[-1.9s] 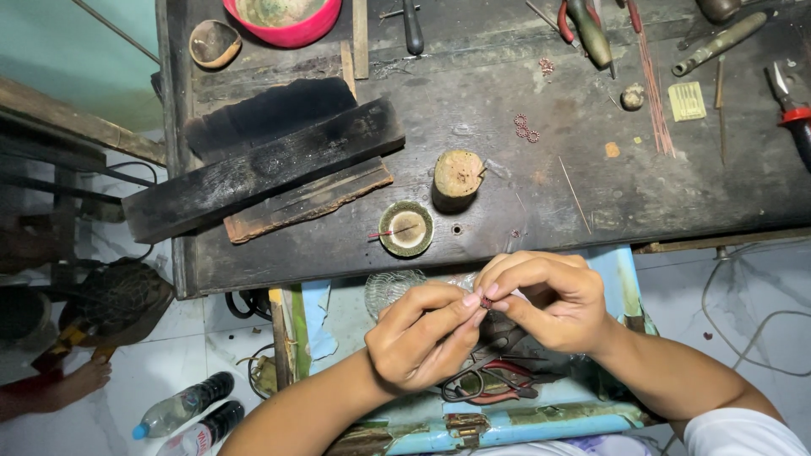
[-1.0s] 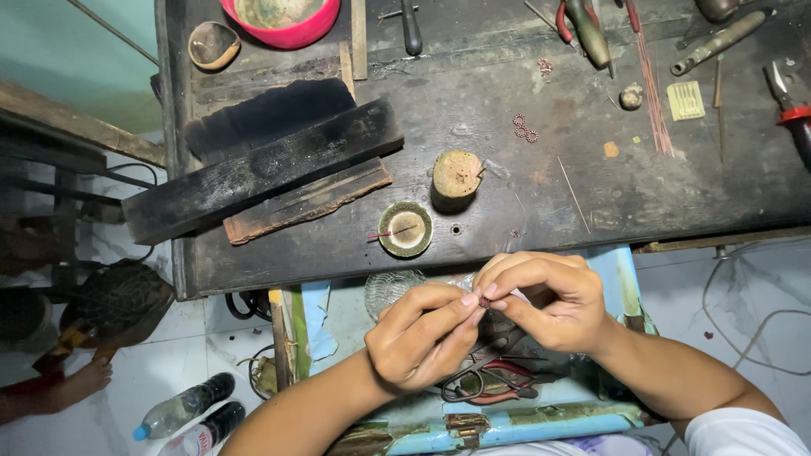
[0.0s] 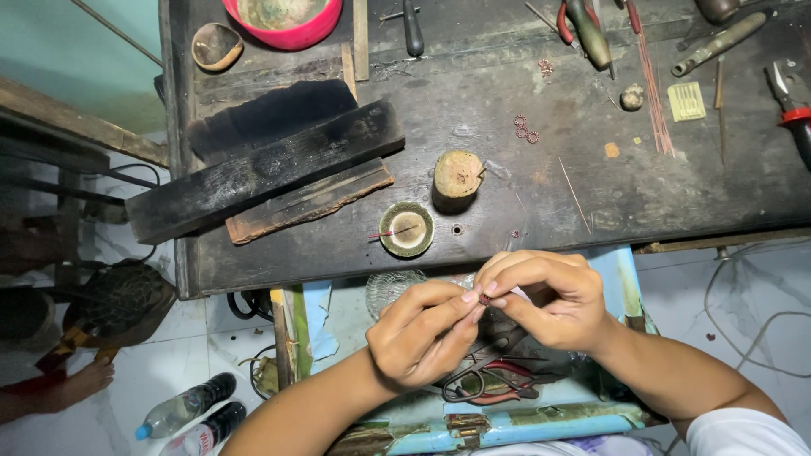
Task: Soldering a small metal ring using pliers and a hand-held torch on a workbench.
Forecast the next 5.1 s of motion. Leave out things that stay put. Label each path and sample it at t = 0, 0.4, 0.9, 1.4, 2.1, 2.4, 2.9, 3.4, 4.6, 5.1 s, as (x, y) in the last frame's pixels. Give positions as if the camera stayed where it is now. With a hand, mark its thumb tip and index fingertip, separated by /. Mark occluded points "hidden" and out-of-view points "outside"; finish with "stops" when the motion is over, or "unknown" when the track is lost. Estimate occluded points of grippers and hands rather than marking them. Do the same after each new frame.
left hand: (475, 315)/(470, 297) (477, 311)/(470, 298) (475, 315)/(470, 297) (474, 314)/(468, 296) (473, 303)/(469, 293) (475, 302)/(476, 295) (476, 301)/(477, 290) (479, 299)/(483, 287) (480, 301)/(487, 290) (474, 297)/(476, 284)

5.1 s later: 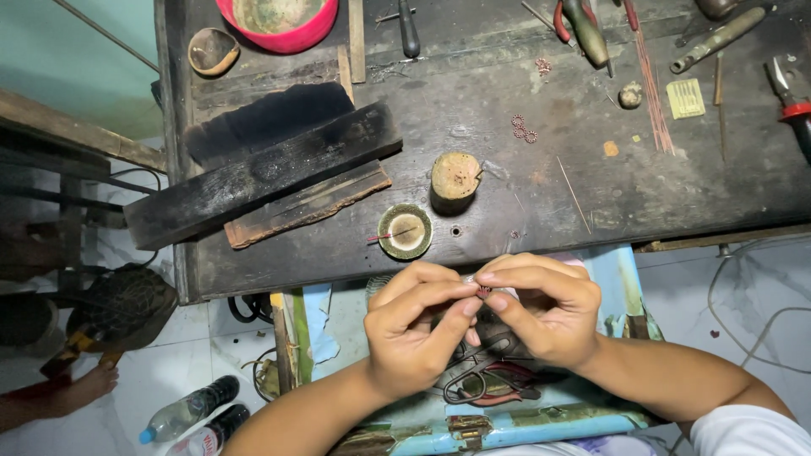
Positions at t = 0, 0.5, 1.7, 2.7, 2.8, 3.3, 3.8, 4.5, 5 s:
left hand: (473, 302)/(475, 289) (472, 302)/(468, 285) (460, 301)/(462, 292) (465, 300)/(471, 302) stops
right hand: (492, 296)/(485, 281) (492, 294)/(485, 280) (480, 303)/(487, 285) (487, 297)/(492, 297) (488, 297)/(493, 297) (491, 296)/(492, 297) (490, 293)/(492, 297) (482, 302)/(483, 293) (484, 304)/(490, 296)

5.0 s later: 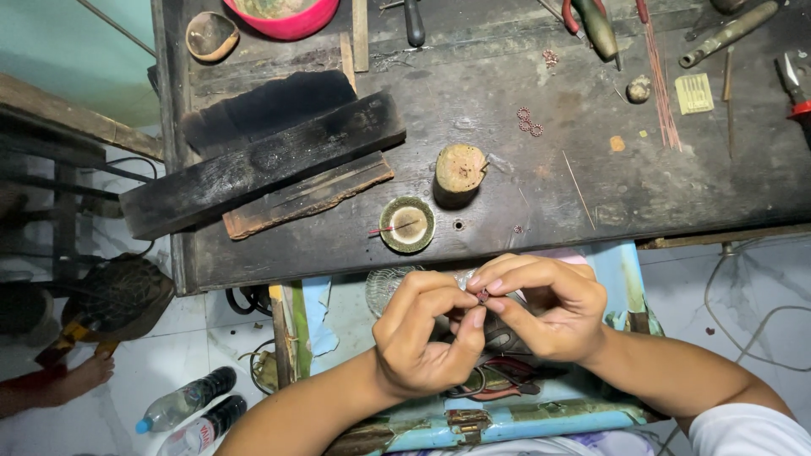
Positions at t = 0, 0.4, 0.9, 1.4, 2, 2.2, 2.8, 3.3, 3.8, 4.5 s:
left hand: (476, 309)/(470, 298) (475, 311)/(467, 296) (470, 295)/(478, 292) (468, 293)/(478, 296) (468, 295)/(477, 291) (468, 294)/(478, 291) (471, 294)/(482, 290) (473, 293)/(484, 289) (472, 293)/(482, 288) (471, 303)/(469, 290)

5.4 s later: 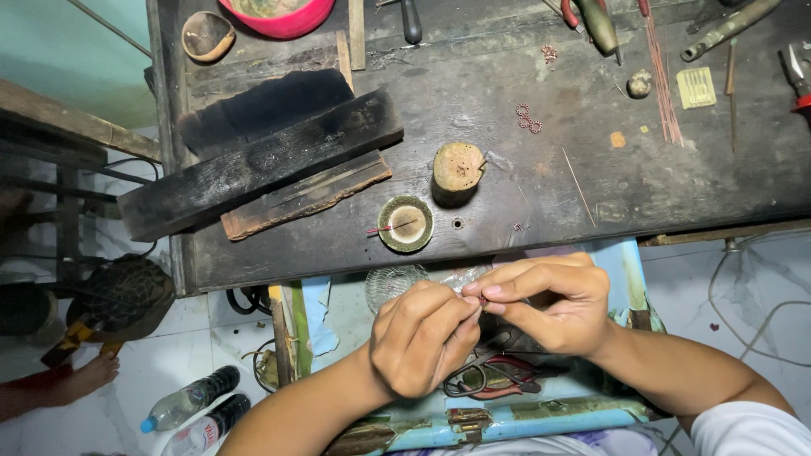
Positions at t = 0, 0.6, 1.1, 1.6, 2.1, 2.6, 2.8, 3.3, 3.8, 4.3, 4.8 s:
left hand: (473, 320)/(467, 299) (473, 297)/(479, 293) (469, 291)/(479, 288) (471, 295)/(476, 291) (476, 299)/(474, 287) (475, 296)/(472, 284) (474, 295)/(470, 285) (471, 299)/(470, 287) (469, 301)/(467, 292) (469, 301)/(467, 294) (475, 302)/(481, 290)
right hand: (485, 305)/(490, 300) (490, 308)/(491, 290) (488, 296)/(493, 283) (488, 297)/(490, 285) (493, 295)/(490, 280) (494, 298)/(488, 282) (493, 299)/(488, 282) (488, 307)/(490, 286) (488, 300)/(486, 282) (488, 300)/(485, 283) (492, 306)/(493, 286)

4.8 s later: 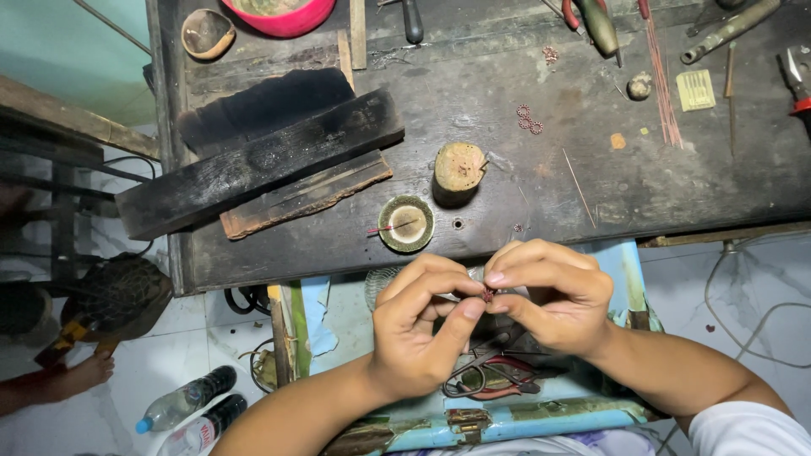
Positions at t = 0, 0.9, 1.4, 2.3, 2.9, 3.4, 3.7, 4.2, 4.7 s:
small copper filigree ring: (488, 294) (489, 296) (496, 280) (485, 280) (486, 281) (474, 242) (446, 240) (451, 245) (451, 245)
left hand: (476, 302)/(482, 290) (475, 300)/(484, 291) (390, 261)/(385, 233) (372, 243)/(366, 226) (368, 241)/(370, 231) (363, 241)/(367, 235) (366, 241)/(372, 237) (371, 249)/(377, 245) (369, 247)/(374, 244)
right hand: (493, 306)/(494, 286) (493, 303)/(494, 288) (501, 285)/(498, 270) (483, 284)/(482, 272) (488, 285)/(486, 273) (477, 249)/(479, 236) (453, 245)/(449, 233) (463, 248)/(461, 237) (463, 247)/(458, 237)

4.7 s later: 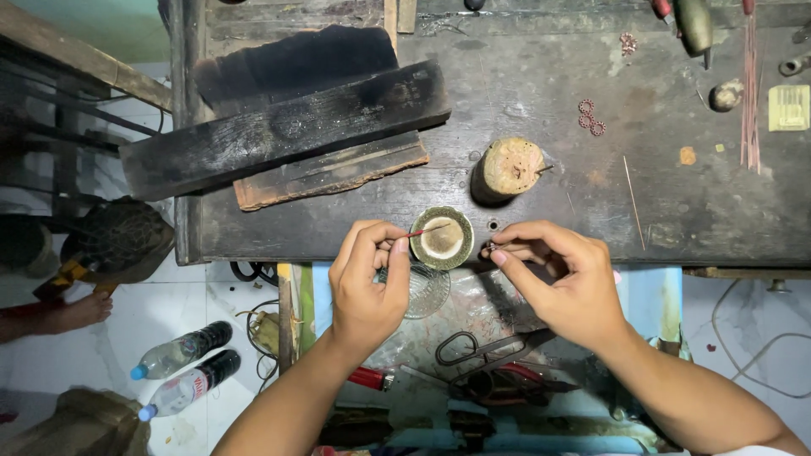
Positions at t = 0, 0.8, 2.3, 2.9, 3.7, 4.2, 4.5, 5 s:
thin red-handled applicator needle: (424, 231) (429, 234) (446, 260) (447, 260) (448, 261) (447, 261) (433, 259) (427, 236)
left hand: (396, 240)/(402, 237) (399, 241)/(405, 240) (412, 258)/(417, 258) (412, 257)/(418, 257) (415, 259)/(421, 258) (414, 260)/(420, 258) (406, 257)/(412, 255) (400, 242)/(404, 243)
right hand: (500, 254)/(498, 242) (499, 254)/(497, 243) (493, 264)/(488, 256) (491, 264)/(489, 257) (487, 265)/(488, 257) (488, 264)/(487, 258) (488, 265)/(487, 259) (505, 253)/(505, 248)

